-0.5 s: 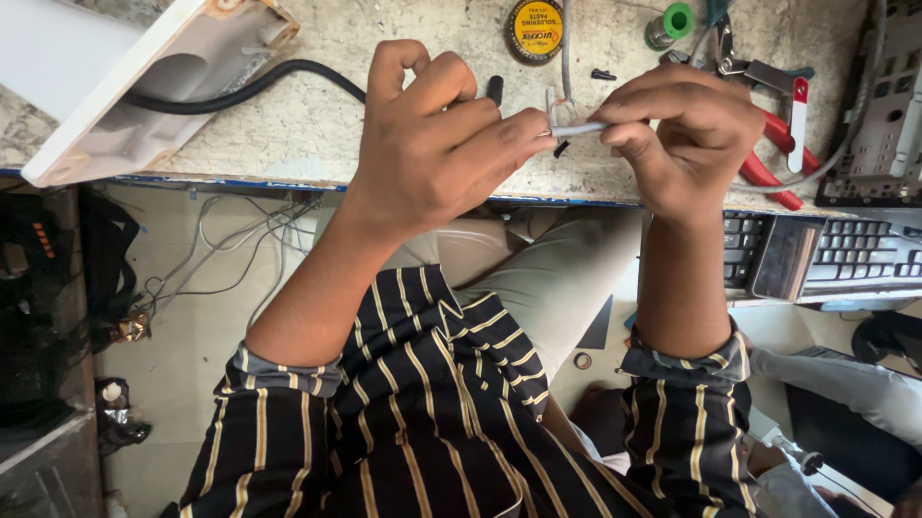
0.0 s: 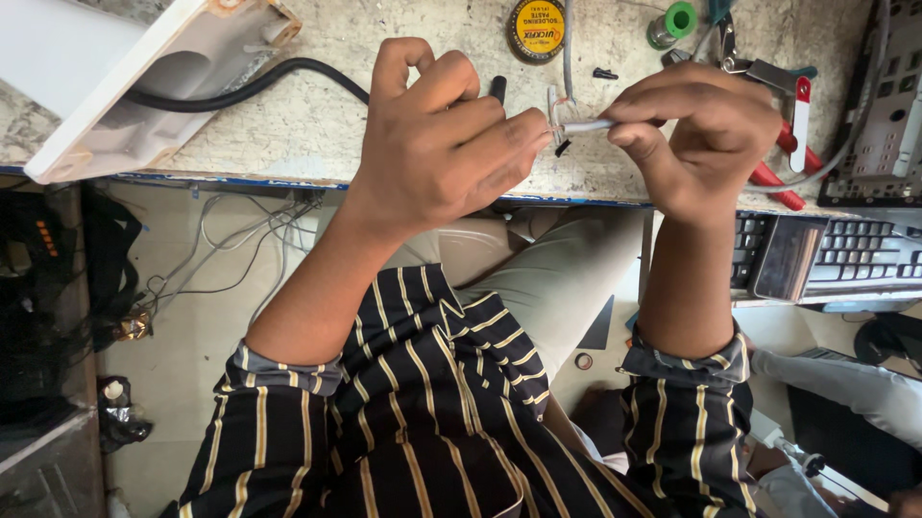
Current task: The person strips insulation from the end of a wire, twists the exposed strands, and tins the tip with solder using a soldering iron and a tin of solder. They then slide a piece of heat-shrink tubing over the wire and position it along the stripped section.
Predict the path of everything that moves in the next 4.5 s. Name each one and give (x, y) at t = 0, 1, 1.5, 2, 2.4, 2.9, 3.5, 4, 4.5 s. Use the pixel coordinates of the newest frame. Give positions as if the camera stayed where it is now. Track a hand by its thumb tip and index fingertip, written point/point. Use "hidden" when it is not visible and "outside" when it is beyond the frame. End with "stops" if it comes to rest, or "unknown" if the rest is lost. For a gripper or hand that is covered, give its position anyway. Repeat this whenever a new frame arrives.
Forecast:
thin grey wire: (585, 127) (591, 134) (583, 134) (579, 134) (574, 135) (574, 126) (559, 134) stops
left hand: (527, 145)/(529, 127) (523, 148)/(531, 129) (532, 148)/(537, 131) (548, 161)/(528, 133) (546, 159)/(532, 136) (546, 151)/(527, 117) (506, 156)/(514, 135) (520, 165)/(540, 83) (521, 164)/(539, 86)
right hand: (612, 124)/(627, 104) (611, 133)/(626, 110) (605, 134)/(620, 111) (598, 128)/(615, 114) (595, 125)/(610, 111) (590, 126)/(607, 105) (576, 131)/(596, 110) (578, 114)/(592, 103) (589, 125)/(597, 110)

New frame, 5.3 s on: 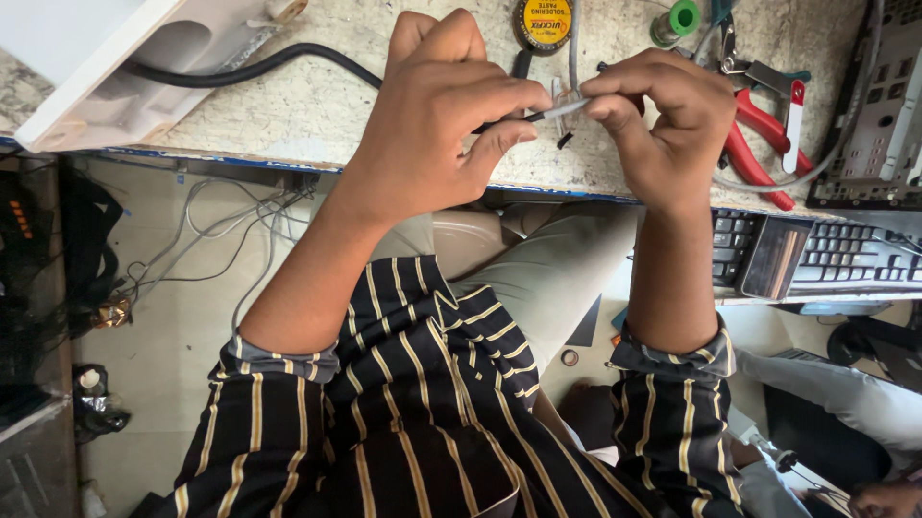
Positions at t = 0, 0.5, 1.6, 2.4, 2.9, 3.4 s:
thick black cable: (305, 49) (302, 47) (296, 46) (306, 57) (311, 55) (309, 71)
left hand: (529, 141)/(534, 112) (530, 140)/(537, 106) (528, 146)/(536, 107) (521, 141)/(516, 109) (512, 133)/(514, 116) (518, 133)/(519, 112)
right hand: (589, 97)/(596, 90) (580, 107)/(599, 96) (586, 110)/(600, 101) (578, 101)/(597, 92) (570, 112)/(582, 97) (565, 120)/(583, 102)

